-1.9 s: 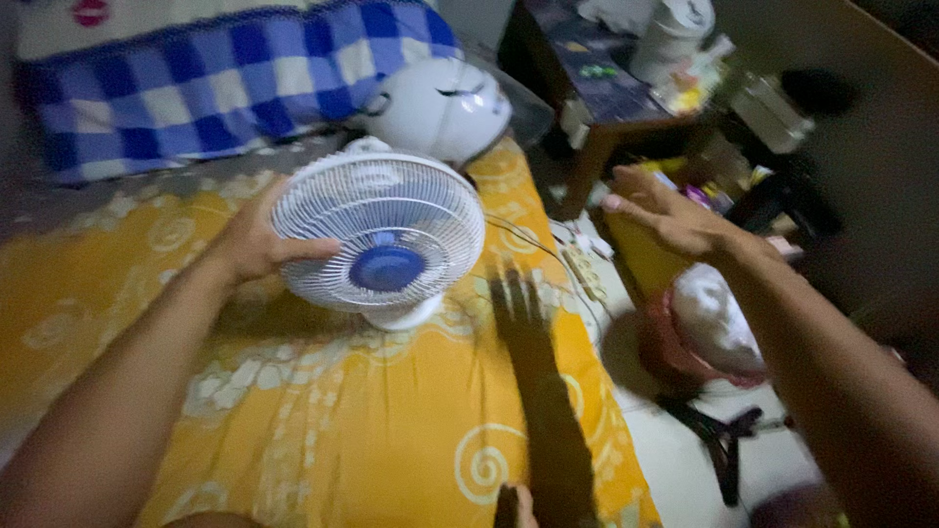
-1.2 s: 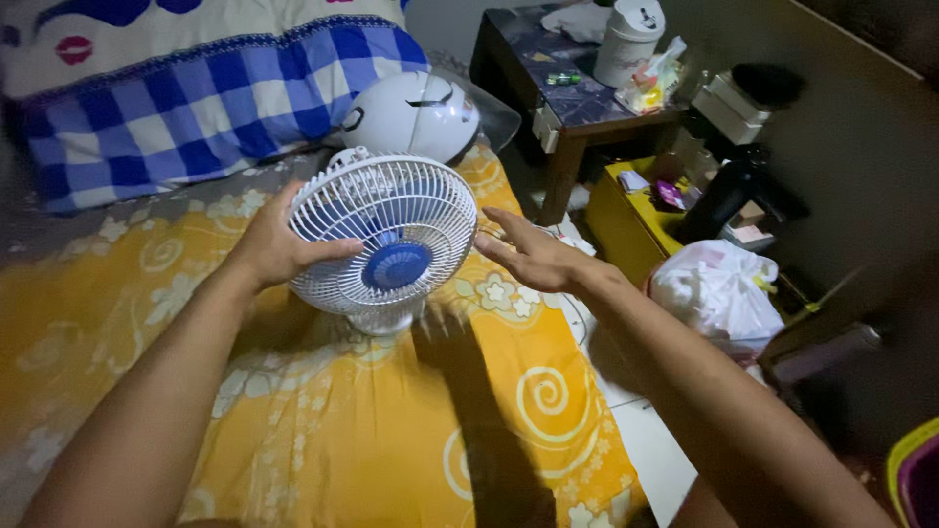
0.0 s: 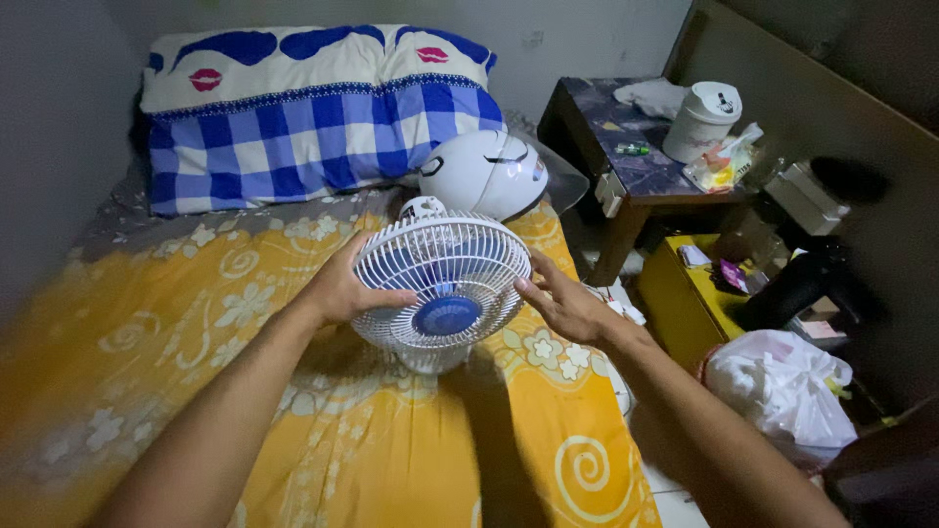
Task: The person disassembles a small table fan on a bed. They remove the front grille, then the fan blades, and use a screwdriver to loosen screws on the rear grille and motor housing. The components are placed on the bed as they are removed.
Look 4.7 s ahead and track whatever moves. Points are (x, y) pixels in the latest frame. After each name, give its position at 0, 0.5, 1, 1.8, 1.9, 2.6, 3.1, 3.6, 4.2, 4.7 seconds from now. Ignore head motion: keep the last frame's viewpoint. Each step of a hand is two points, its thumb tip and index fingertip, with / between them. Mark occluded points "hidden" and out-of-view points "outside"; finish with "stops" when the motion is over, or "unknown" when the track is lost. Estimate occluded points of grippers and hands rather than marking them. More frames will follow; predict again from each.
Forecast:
white table fan body: (437, 293) (436, 296) (457, 297) (281, 251) (253, 245) (166, 239) (207, 238) (353, 272) (423, 288) (429, 299)
white front grille with blue center: (445, 293) (442, 296) (463, 285) (281, 240) (249, 236) (140, 248) (202, 234) (358, 264) (428, 279) (432, 289)
blue fan blades: (440, 282) (438, 284) (463, 269) (274, 229) (244, 222) (141, 220) (195, 216) (354, 252) (425, 266) (429, 275)
black-handled screwdriver: hidden hidden hidden (609, 366) (610, 358) (613, 318) (574, 337) (529, 259) hidden hidden
left hand: (410, 304)/(396, 244) (395, 289)/(380, 247) (420, 246)/(413, 222) (189, 200)/(191, 172) (148, 192)/(146, 154) (12, 231)/(25, 220) (70, 208)/(72, 167) (293, 241)/(287, 211) (352, 269)/(330, 220) (370, 299)/(362, 263)
right hand: (518, 283)/(519, 250) (530, 268)/(531, 265) (554, 268)/(554, 246) (550, 282)/(555, 264) (554, 291)/(557, 279) (587, 347)/(589, 341) (566, 353)/(565, 349) (539, 274)/(524, 244) (496, 235)/(493, 236) (501, 243)/(506, 260)

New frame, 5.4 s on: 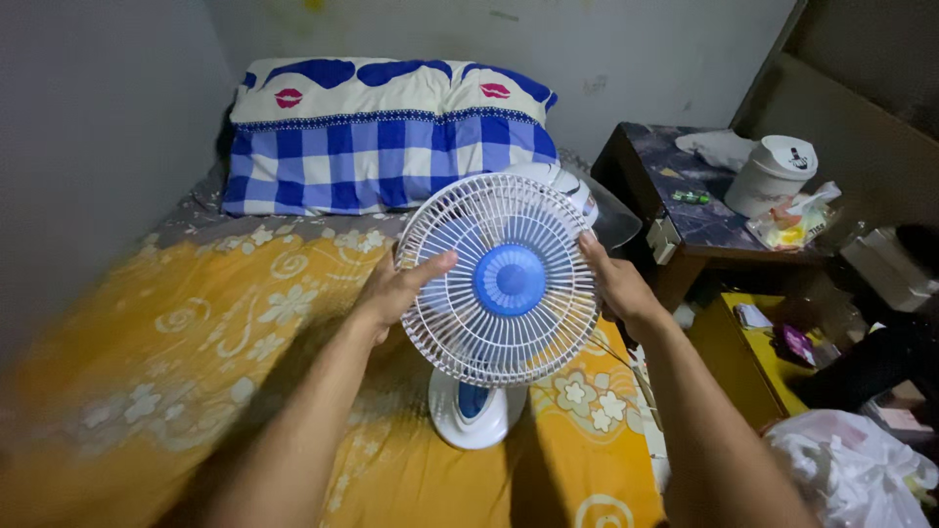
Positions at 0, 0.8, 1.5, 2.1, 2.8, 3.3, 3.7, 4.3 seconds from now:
white table fan body: (491, 311) (487, 310) (492, 321) (492, 328) (496, 331) (496, 311) (431, 313) (403, 306)
white front grille with blue center: (506, 280) (497, 285) (519, 297) (518, 304) (521, 307) (515, 285) (385, 273) (323, 284)
blue fan blades: (499, 279) (495, 279) (505, 291) (506, 305) (506, 304) (509, 282) (406, 273) (350, 278)
left hand: (452, 262)/(427, 240) (438, 278)/(425, 249) (425, 277)/(444, 260) (418, 256)/(431, 234) (429, 256)/(446, 227) (450, 286)/(394, 260) (317, 250)/(331, 252) (283, 259)/(334, 269)
right hand: (585, 235)/(572, 286) (608, 325)/(600, 326) (508, 288)/(583, 202) (433, 270)/(527, 191) (485, 298)/(536, 202) (592, 269)/(572, 264) (450, 347)/(477, 277) (390, 410)/(390, 307)

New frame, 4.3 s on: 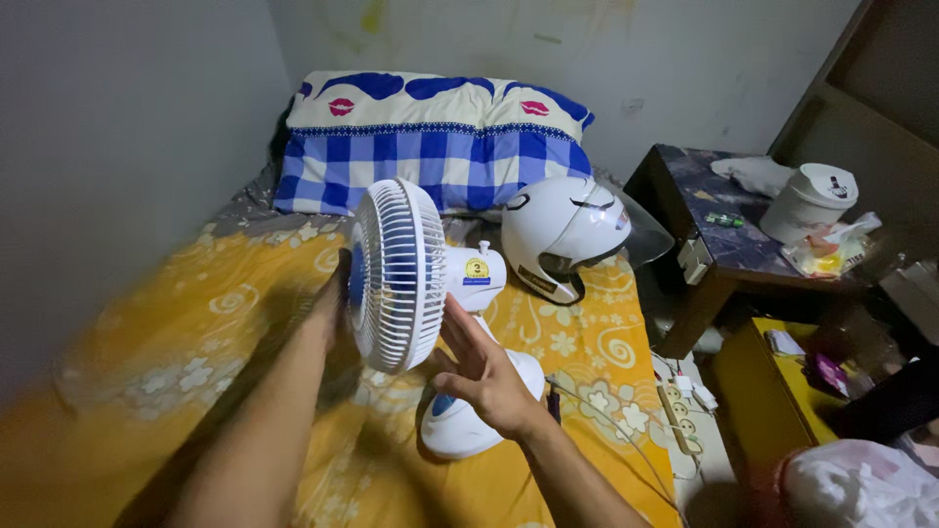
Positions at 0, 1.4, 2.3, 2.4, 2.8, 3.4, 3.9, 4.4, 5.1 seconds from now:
white table fan body: (448, 301) (506, 314) (536, 321) (531, 325) (523, 320) (517, 278) (461, 303) (449, 319) (482, 328)
white front grille with blue center: (379, 274) (520, 282) (661, 313) (656, 314) (659, 294) (647, 232) (583, 282) (560, 298) (579, 311)
blue fan blades: (402, 271) (516, 279) (626, 305) (618, 307) (624, 294) (620, 232) (554, 274) (533, 293) (556, 306)
left hand: (341, 251)/(382, 265) (430, 302)/(413, 276) (461, 332)/(458, 296) (473, 350)/(483, 326) (500, 351)/(499, 306) (491, 301)/(486, 275) (424, 314)/(433, 284) (420, 342)/(427, 322) (458, 349)/(459, 327)
right hand: (438, 389)/(442, 297) (603, 301)/(578, 299) (647, 307)/(601, 297) (643, 307)/(598, 299) (634, 274)/(590, 267) (633, 249)/(588, 246) (564, 309)/(531, 298) (559, 324)/(527, 320) (583, 326)/(555, 323)

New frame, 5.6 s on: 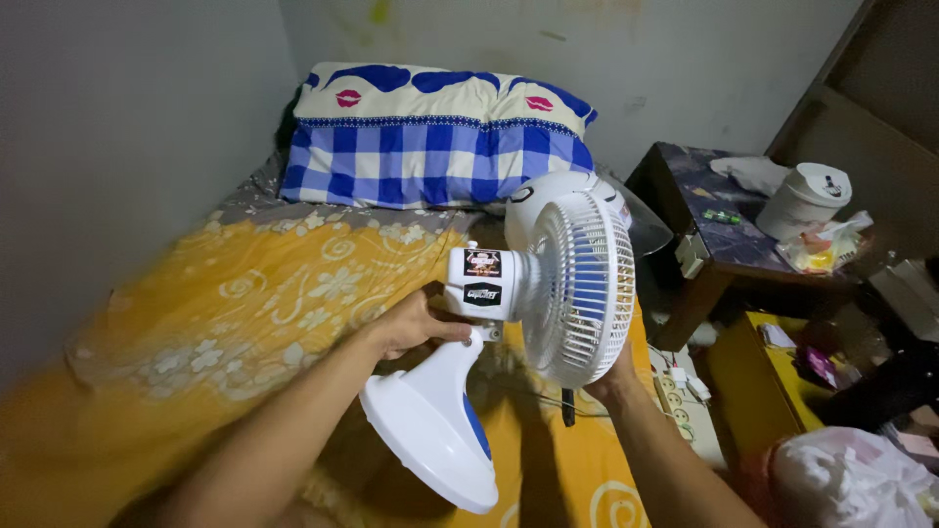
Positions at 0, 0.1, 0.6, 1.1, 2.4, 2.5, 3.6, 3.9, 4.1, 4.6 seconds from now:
white table fan body: (499, 315) (503, 315) (501, 314) (500, 314) (519, 328) (518, 329) (525, 326) (528, 318) stops
white front grille with blue center: (613, 290) (622, 290) (594, 286) (510, 292) (550, 301) (549, 301) (554, 305) (560, 292) stops
blue fan blades: (588, 286) (595, 286) (564, 278) (501, 280) (526, 296) (525, 297) (533, 297) (535, 289) stops
left hand: (471, 338)/(472, 309) (475, 338)/(473, 307) (475, 325)/(483, 299) (451, 267)/(469, 258) (458, 259)/(469, 247) (454, 245)/(460, 236) (464, 275)/(479, 227) (462, 326)/(463, 261) (465, 326)/(465, 255) (473, 323)/(470, 250)
right hand: (602, 306)/(572, 301) (608, 313)/(577, 309) (639, 301)/(580, 294) (575, 323)/(556, 298) (465, 298)/(508, 226) (468, 303)/(510, 230) (494, 301)/(532, 223) (477, 313)/(517, 214) (471, 338)/(509, 217) (489, 336)/(518, 215)

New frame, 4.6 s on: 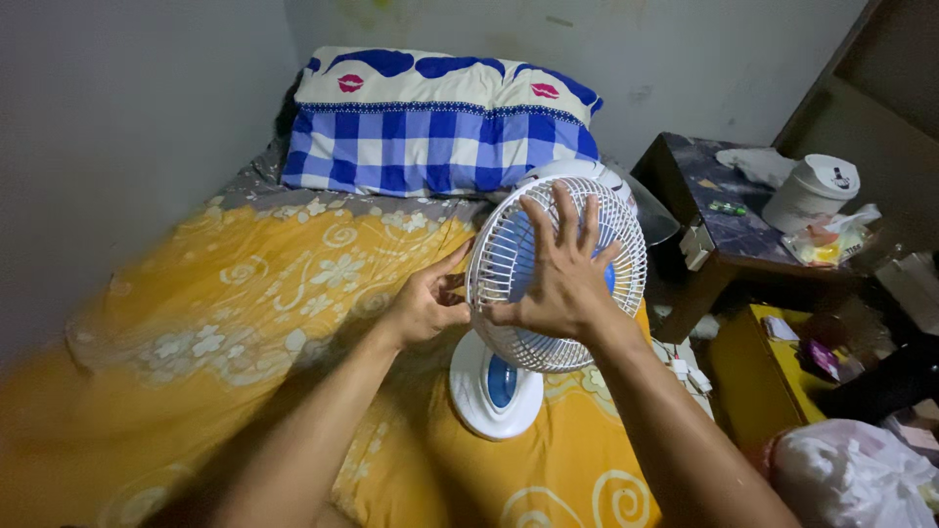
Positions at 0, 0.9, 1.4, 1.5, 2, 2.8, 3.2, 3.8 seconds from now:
white front grille with blue center: (566, 276) (559, 282) (577, 278) (574, 262) (357, 170) (333, 271) (370, 320) (363, 333)
left hand: (477, 314)/(474, 240) (466, 292)/(466, 228) (438, 265)/(452, 243) (445, 263)/(450, 233) (274, 211)/(282, 208) (348, 345)/(362, 328) (386, 373)/(391, 362) (474, 262)/(452, 256)
right hand: (493, 327)/(524, 203) (596, 259)/(632, 219) (629, 267)/(666, 217) (632, 249)/(672, 211) (618, 239)/(626, 223) (596, 293)/(607, 280) (585, 292)/(599, 277) (549, 278)/(558, 282)

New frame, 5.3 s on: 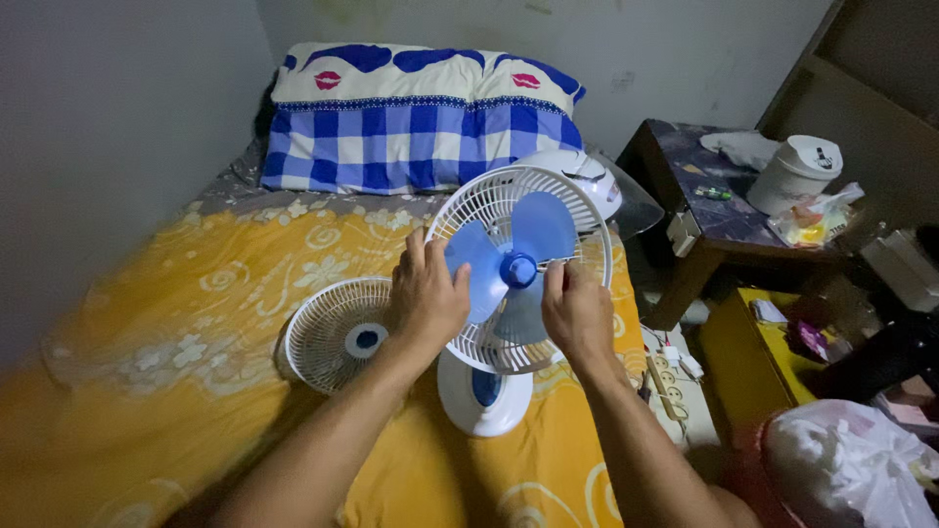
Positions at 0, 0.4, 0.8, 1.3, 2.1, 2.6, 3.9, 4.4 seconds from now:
blue blade lock cap: (519, 270) (515, 270) (521, 277) (538, 283) (593, 305) (599, 310) (592, 296) (613, 298)
left hand: (469, 270)/(444, 239) (461, 267)/(436, 237) (461, 268)/(437, 238) (461, 266)/(437, 235) (476, 326)/(434, 224) (478, 322)/(442, 227) (461, 285)/(428, 240) (470, 293)/(453, 237)
right hand: (546, 267)/(548, 280) (528, 302)/(539, 276) (514, 298)/(534, 258) (525, 291)/(539, 271) (567, 300)/(573, 295) (571, 307)/(570, 305) (563, 286)/(568, 282) (586, 292)/(583, 296)

